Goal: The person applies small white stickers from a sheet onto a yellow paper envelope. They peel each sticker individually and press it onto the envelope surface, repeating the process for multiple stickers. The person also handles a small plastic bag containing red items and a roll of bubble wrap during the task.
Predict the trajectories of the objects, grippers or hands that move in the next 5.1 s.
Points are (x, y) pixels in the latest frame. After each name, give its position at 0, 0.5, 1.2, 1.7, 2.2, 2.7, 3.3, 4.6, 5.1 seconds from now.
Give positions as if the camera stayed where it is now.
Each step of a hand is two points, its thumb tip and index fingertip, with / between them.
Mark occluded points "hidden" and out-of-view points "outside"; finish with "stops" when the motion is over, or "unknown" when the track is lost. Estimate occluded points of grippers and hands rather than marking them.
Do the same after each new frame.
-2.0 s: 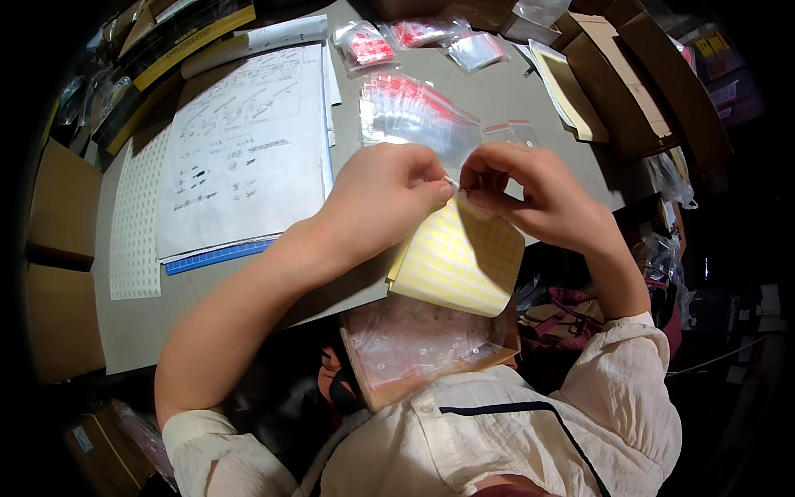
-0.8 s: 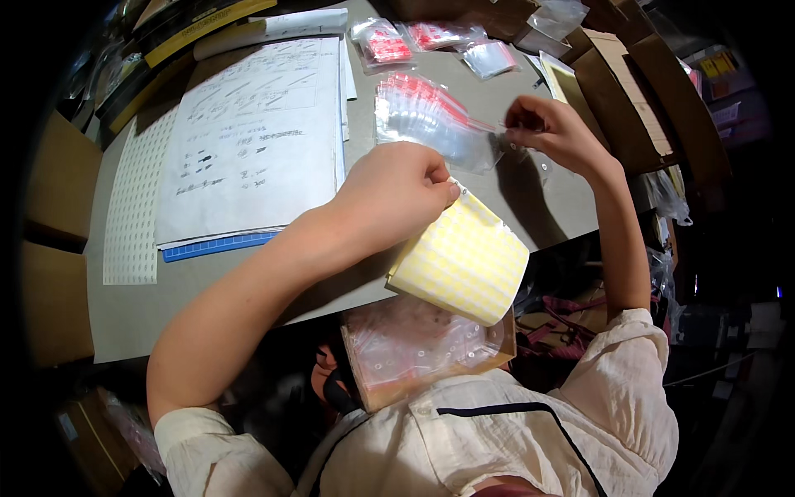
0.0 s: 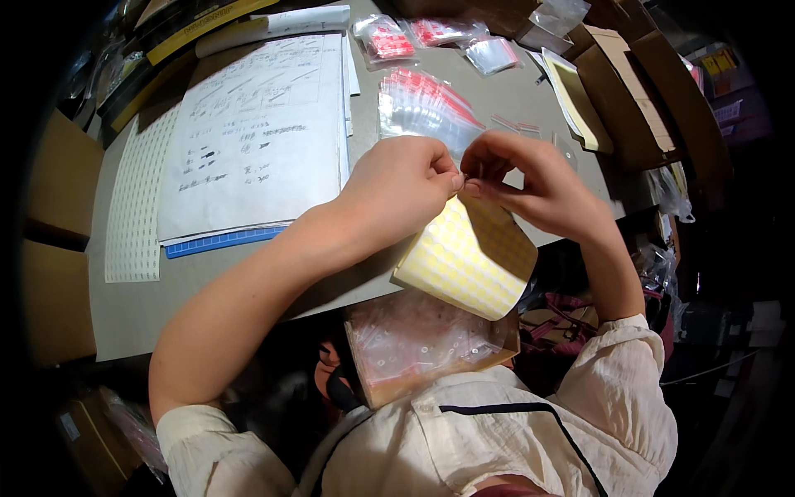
yellow sticker sheet: (467, 255) (469, 258) (465, 259) (474, 248) (461, 231) (454, 231) (453, 227) (456, 224) (450, 216)
small clear zip bag: (466, 127) (466, 127) (488, 141) (506, 139) (508, 137) (508, 137) hidden hidden hidden
small clear zip bag: hidden hidden hidden hidden (466, 129) (466, 129) (461, 126) (523, 138) (523, 138)
left hand: (451, 182)/(440, 184) (446, 177)/(435, 183) (455, 183)/(443, 186) (460, 174)/(451, 174) (474, 182)/(465, 176) (457, 179)/(447, 171) (446, 176)/(433, 167) (451, 173)/(438, 165) (440, 163)/(424, 159)
right hand: (473, 189)/(472, 173) (484, 188)/(482, 172) (498, 139)/(499, 130) (519, 142)/(532, 138) (505, 209)/(511, 193) (508, 201)/(508, 187) (469, 133)/(476, 125) (509, 196)/(513, 180) (522, 181)/(521, 171)

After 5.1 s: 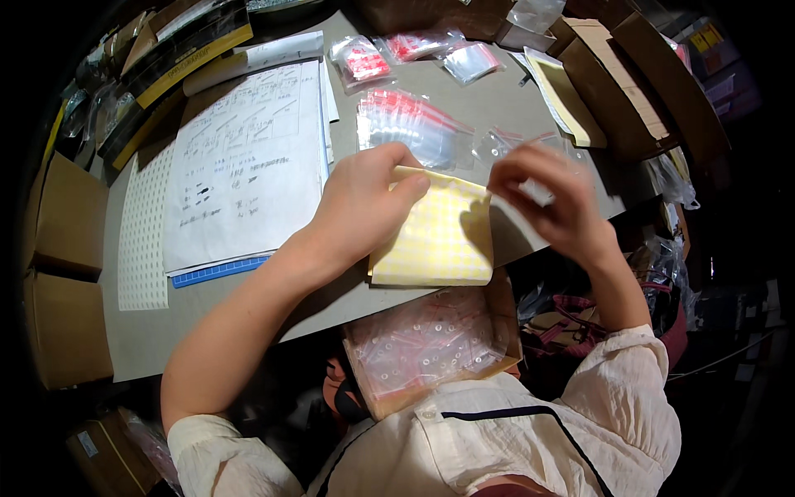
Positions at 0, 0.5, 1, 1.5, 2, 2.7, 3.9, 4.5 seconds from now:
yellow sticker sheet: (436, 230) (439, 240) (444, 240) (447, 253) (392, 117) (395, 122) (452, 190) (445, 233)
small clear zip bag: (457, 148) (477, 145) (501, 155) (531, 169) (525, 166) hidden hidden hidden
small clear zip bag: hidden (438, 144) (444, 137) (501, 160) (501, 160) (501, 160) hidden hidden
left hand: (421, 179)/(406, 177) (431, 191)/(416, 182) (435, 193)/(426, 184) (433, 207)/(431, 194) (322, 76)/(333, 78) (324, 60)/(336, 59) (439, 189)/(430, 168) (453, 164)/(443, 189)
right hand: (503, 189)/(500, 179) (492, 140)/(509, 131) (465, 137)/(462, 126) (574, 150)/(581, 137) (513, 164)/(529, 130) (491, 322)/(488, 282) (513, 162)/(493, 148) (491, 195)/(483, 178)

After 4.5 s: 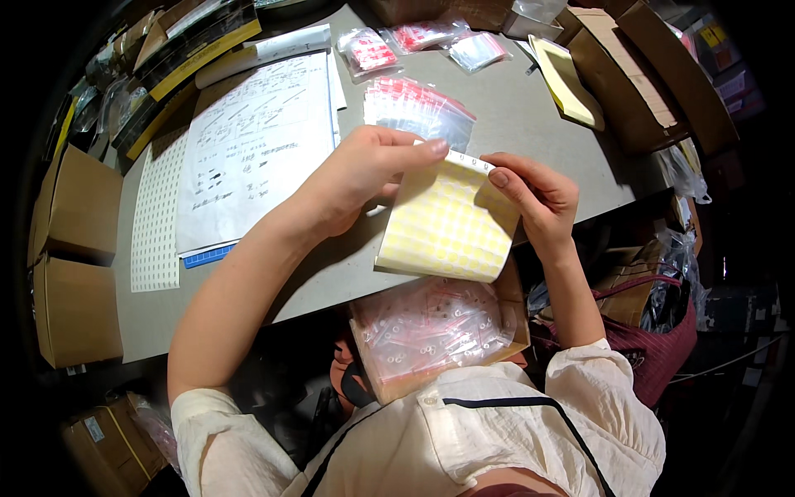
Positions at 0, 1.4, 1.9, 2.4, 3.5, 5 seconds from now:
yellow sticker sheet: (450, 215) (438, 220) (441, 218) (441, 226) (442, 230) (445, 238)
small clear zip bag: (456, 129) (452, 130) (495, 136) (504, 133) hidden hidden
left hand: (455, 146)/(447, 172) (431, 152)/(415, 171) (431, 154)/(417, 162) (439, 161)/(429, 166) (437, 165)/(419, 172) (434, 152)/(423, 159)
right hand: (495, 178)/(487, 162) (466, 126)/(471, 124) (510, 135)/(527, 136) (500, 124)/(512, 114) (467, 127)/(477, 125) (448, 167)/(455, 151)

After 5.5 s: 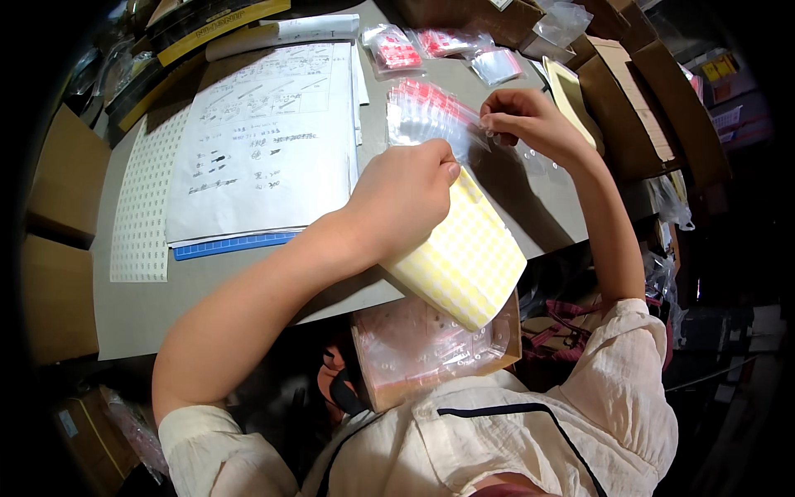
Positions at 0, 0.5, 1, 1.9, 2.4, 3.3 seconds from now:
yellow sticker sheet: (457, 251) (456, 249) (462, 236) (453, 236) (446, 226) (452, 224)
small clear zip bag: (476, 137) (495, 141) (512, 143) (516, 142) hidden hidden
small clear zip bag: hidden hidden (470, 139) (470, 139) (470, 139) (488, 140)
left hand: (455, 166)/(439, 173) (453, 166)/(440, 171) (453, 155)/(442, 157) (449, 183)/(446, 176) (442, 175)/(431, 176) (450, 177)/(436, 172)
right hand: (482, 121)/(485, 126) (493, 123)/(501, 125) (517, 139)/(531, 133) (498, 199)/(500, 187) (493, 145)/(490, 140) (494, 139)/(505, 127)

